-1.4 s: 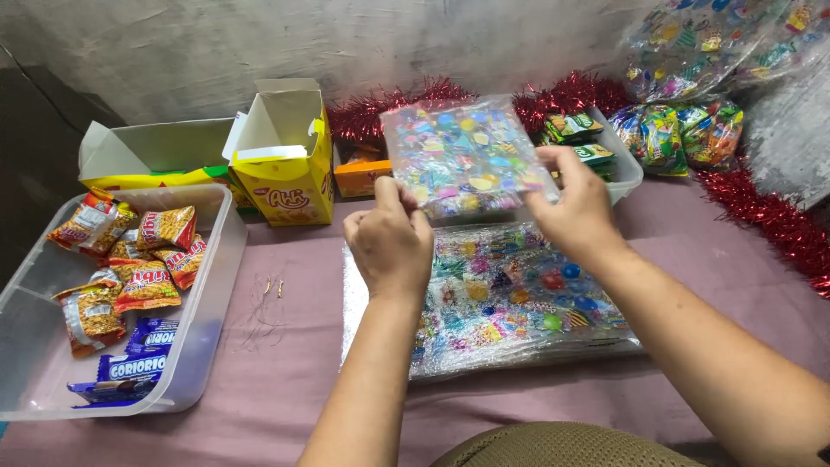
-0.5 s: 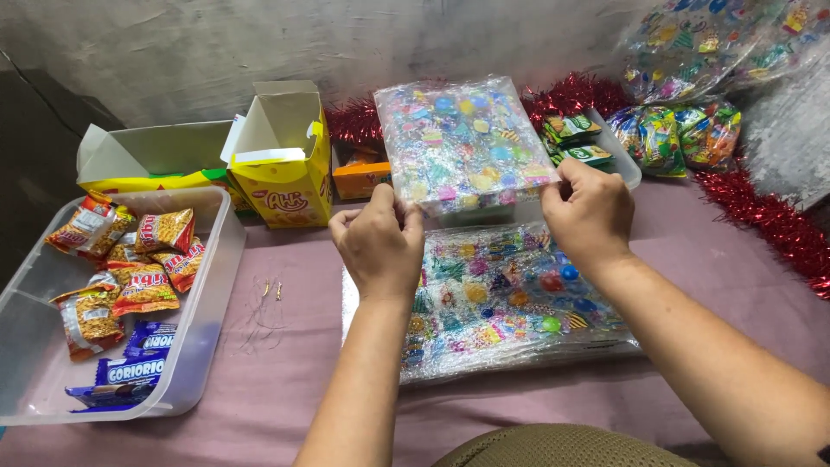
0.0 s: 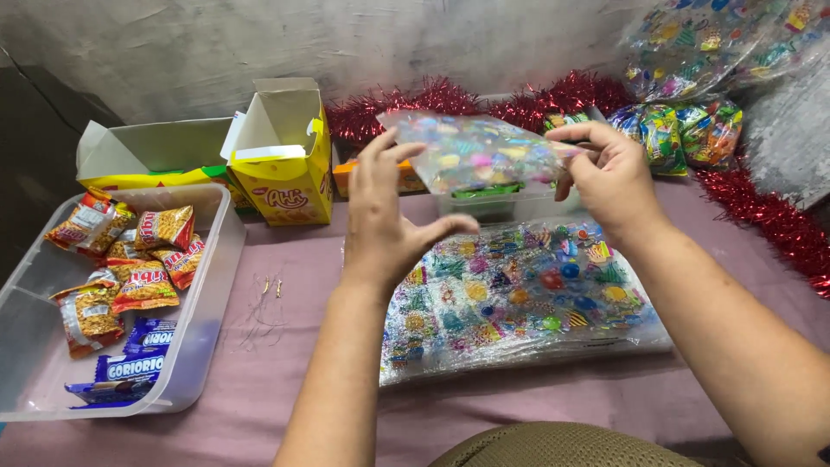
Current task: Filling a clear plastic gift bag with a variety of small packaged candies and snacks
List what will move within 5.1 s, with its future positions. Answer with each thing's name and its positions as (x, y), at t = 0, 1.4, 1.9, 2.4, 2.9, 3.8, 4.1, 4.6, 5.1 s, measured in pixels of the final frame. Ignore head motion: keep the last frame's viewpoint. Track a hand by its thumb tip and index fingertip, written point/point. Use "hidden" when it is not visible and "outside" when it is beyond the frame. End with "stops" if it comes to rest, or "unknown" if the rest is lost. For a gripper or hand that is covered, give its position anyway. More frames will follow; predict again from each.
clear balloon-print gift bag: (477, 153) (518, 283) (536, 300) (505, 288) (498, 283) (491, 271) (488, 266) stops
flat green snack sachet: (571, 123) (571, 123) (571, 123) (571, 123) (571, 123) (568, 124) (567, 125) (574, 107) (511, 130)
left hand: (480, 218)/(422, 145) (455, 200)/(453, 195) (437, 186)/(426, 225) (452, 198)/(446, 204) (463, 200)/(461, 205) (450, 195)/(447, 198) (440, 192)/(439, 195) (438, 184)/(438, 189) (455, 185)/(453, 186)
right hand: (567, 161)/(545, 133) (542, 170)/(543, 185) (564, 163)/(564, 184) (549, 184)/(554, 207) (548, 196)/(538, 201) (548, 136)/(564, 117) (560, 141)/(562, 125) (592, 99)/(590, 99) (536, 103)/(536, 95)

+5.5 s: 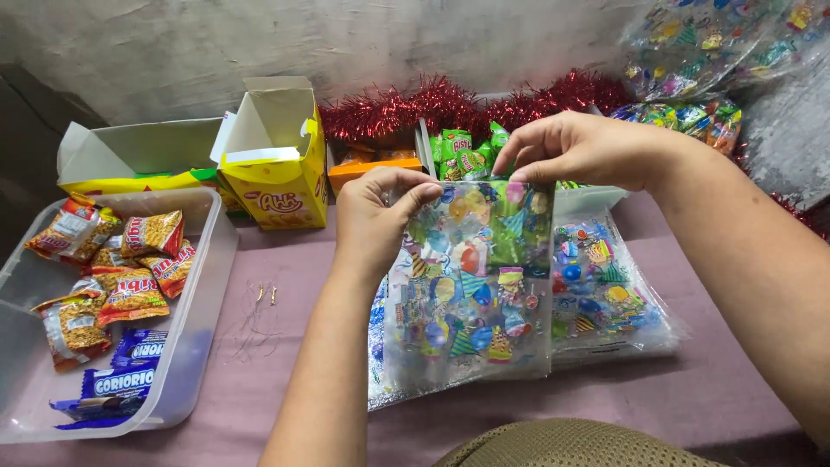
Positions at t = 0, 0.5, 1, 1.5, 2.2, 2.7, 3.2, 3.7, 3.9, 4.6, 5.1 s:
clear balloon-print gift bag: (472, 280) (471, 282) (478, 282) (490, 269) (493, 282) (517, 294) (496, 268) (494, 262) (502, 263) (480, 252) (478, 245)
flat green snack sachet: (521, 223) (509, 248) (525, 314) (528, 299) (539, 318) (576, 326) (524, 311) (519, 304) (518, 307) (495, 285) (495, 278)
left hand: (441, 188)/(438, 181) (444, 192)/(441, 185) (437, 197)/(434, 190) (445, 167)/(449, 186) (449, 150)/(441, 200) (468, 145)/(469, 187) (486, 139)/(482, 180) (500, 140)/(488, 174) (474, 144)/(456, 184) (444, 174)/(454, 171) (455, 179)/(459, 177)
right hand: (511, 185)/(492, 179) (516, 211)/(507, 205) (514, 203)/(512, 211) (494, 183)/(493, 202) (496, 178)/(503, 203) (501, 157)/(504, 184) (502, 157)/(515, 190) (489, 160)/(496, 185) (511, 157)/(514, 181) (507, 145)/(493, 147) (543, 157)/(482, 138)

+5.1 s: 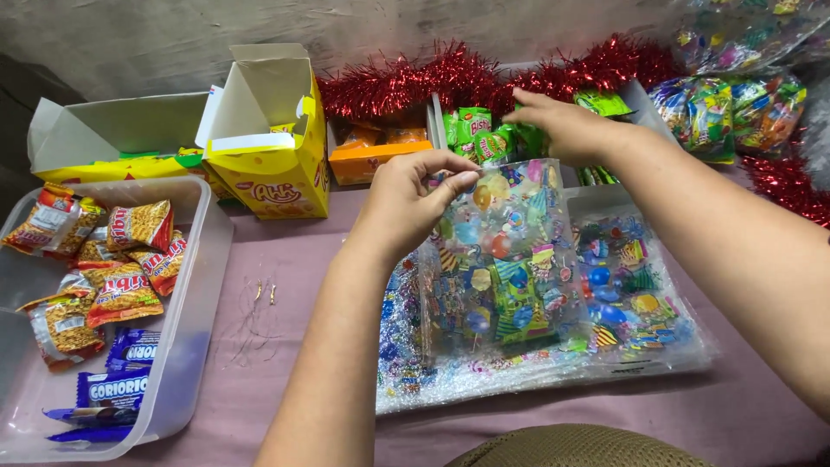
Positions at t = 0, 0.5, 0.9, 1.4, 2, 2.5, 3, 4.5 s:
clear balloon-print gift bag: (499, 257) (509, 267) (519, 279) (529, 289) (526, 294) (520, 287) (493, 246) (487, 220)
flat green snack sachet: (519, 300) (526, 306) (538, 316) (548, 330) (548, 330) (546, 314) (523, 277) (522, 265)
puffy bright green snack packet: (529, 134) (557, 140) (558, 112) (521, 265) (503, 301) (492, 324) (466, 295) (461, 291)
left hand: (475, 178)/(480, 175) (483, 180)/(485, 174) (501, 192)/(497, 188) (516, 204)/(513, 188) (519, 213)/(516, 192) (509, 261)/(440, 193) (482, 240)/(462, 209) (470, 208)/(442, 211)
right hand: (576, 143)/(504, 117) (556, 133)/(562, 125) (560, 83)/(581, 58) (519, 194)/(513, 195) (498, 194)/(487, 219) (509, 233)/(510, 238) (546, 125)/(531, 90) (499, 262)/(502, 230)

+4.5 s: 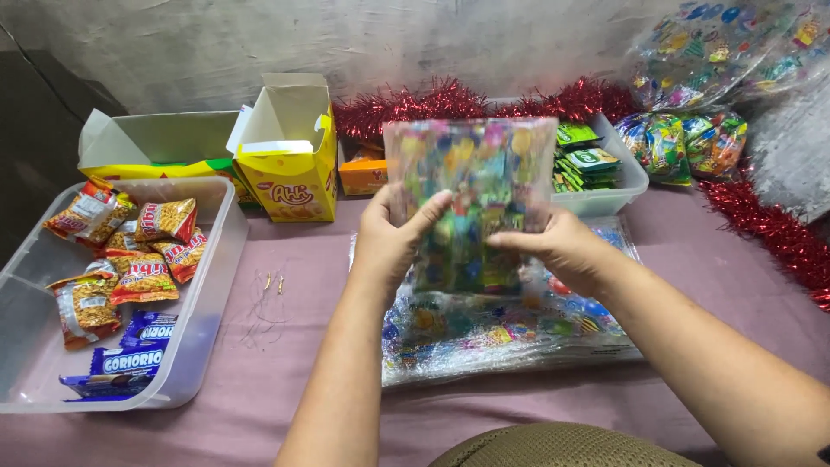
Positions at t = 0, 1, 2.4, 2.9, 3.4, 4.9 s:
clear balloon-print gift bag: (471, 205) (472, 179) (476, 182) (490, 219) (477, 210) (468, 245)
flat green snack sachet: (501, 243) (506, 217) (508, 219) (509, 232) (510, 246) (497, 272)
puffy bright green snack packet: (447, 246) (447, 224) (456, 229) (453, 236) (451, 243) (434, 276)
left hand: (456, 190)/(434, 197) (458, 237)/(444, 233) (467, 194)/(450, 198) (464, 232)/(451, 236) (422, 192)/(429, 201) (402, 143)/(386, 180)
right hand: (482, 242)/(484, 217) (511, 214)/(501, 190) (504, 246)/(499, 212) (500, 244)/(504, 235) (514, 210)/(516, 202) (526, 169)/(534, 184)

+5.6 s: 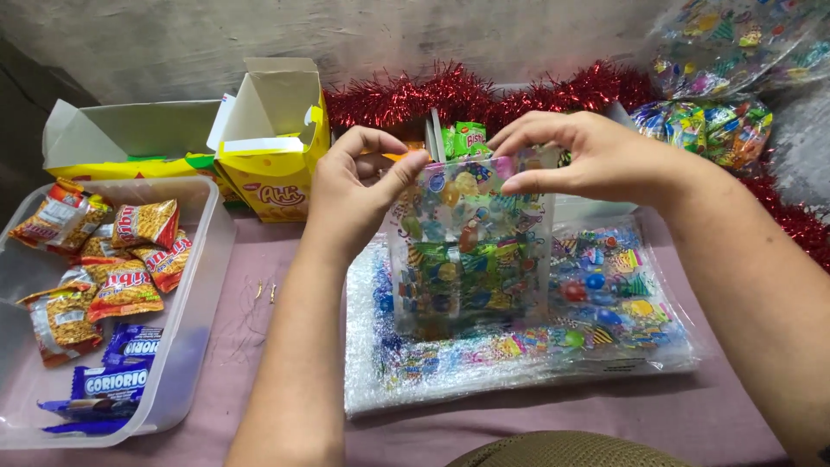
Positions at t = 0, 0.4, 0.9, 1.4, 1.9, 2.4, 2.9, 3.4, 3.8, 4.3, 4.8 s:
clear balloon-print gift bag: (472, 246) (464, 229) (450, 223) (453, 226) (453, 226) (457, 242) (468, 246) (470, 251) (470, 250) (473, 243) (465, 245)
flat green snack sachet: (498, 275) (493, 254) (478, 244) (481, 250) (482, 253) (488, 272) (497, 275) (501, 277) (501, 277) (500, 271) (493, 275)
puffy bright green snack packet: (434, 276) (433, 258) (422, 250) (423, 253) (423, 256) (423, 272) (431, 277) stops
small orange candy packet: hidden hidden hidden hidden (388, 106) (430, 133) (468, 189) (499, 270) (492, 287) (493, 280) (486, 285)
left hand: (424, 159)/(404, 154) (404, 139)/(404, 149) (393, 177)/(394, 168) (397, 170)/(398, 156) (409, 126)/(387, 115) (434, 126)/(437, 124) (476, 168)/(483, 164) (495, 173)/(479, 194) (470, 152)/(397, 180) (430, 166)/(386, 202) (459, 189)/(435, 186)
right hand: (508, 190)/(493, 171) (495, 173)/(487, 168) (480, 170)/(477, 167) (484, 172)/(479, 170) (482, 172)/(483, 175) (483, 185)/(481, 174) (491, 194)/(502, 175) (489, 191)/(502, 175) (497, 188)/(512, 178) (538, 155)/(548, 154) (514, 185)/(519, 180)

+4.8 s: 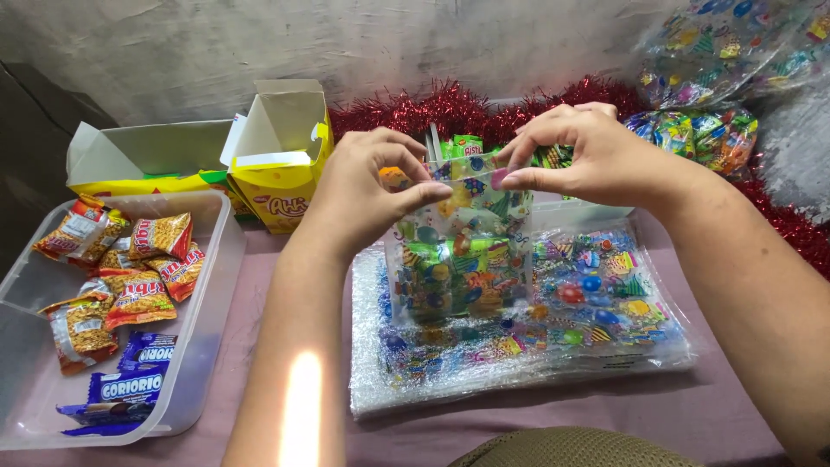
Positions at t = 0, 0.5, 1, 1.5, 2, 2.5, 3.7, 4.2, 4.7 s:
clear balloon-print gift bag: (459, 246) (460, 249) (464, 256) (464, 256) (472, 246) (455, 240) (362, 195) stops
flat green snack sachet: (486, 274) (488, 275) (492, 279) (495, 277) (506, 273) (489, 270) (392, 222) stops
puffy bright green snack packet: (428, 275) (430, 276) (436, 278) (436, 281) (448, 289) (432, 285) (339, 231) stops
small orange candy packet: (480, 284) (482, 285) (485, 291) (487, 291) (501, 288) (485, 285) (386, 237) stops
left hand: (452, 194)/(429, 192) (478, 213)/(443, 211) (480, 214)/(441, 221) (462, 235)/(375, 146) (498, 255)/(446, 205) (486, 248)/(432, 204) (294, 134)/(289, 163) (327, 121)/(305, 159) (301, 98)/(290, 166)
right hand: (503, 190)/(509, 186) (480, 198)/(486, 195) (474, 200)/(510, 210) (474, 225)/(476, 212) (474, 209)/(456, 200) (449, 200)/(450, 201) (375, 184)/(359, 189) (375, 184)/(359, 186) (377, 184)/(363, 182)

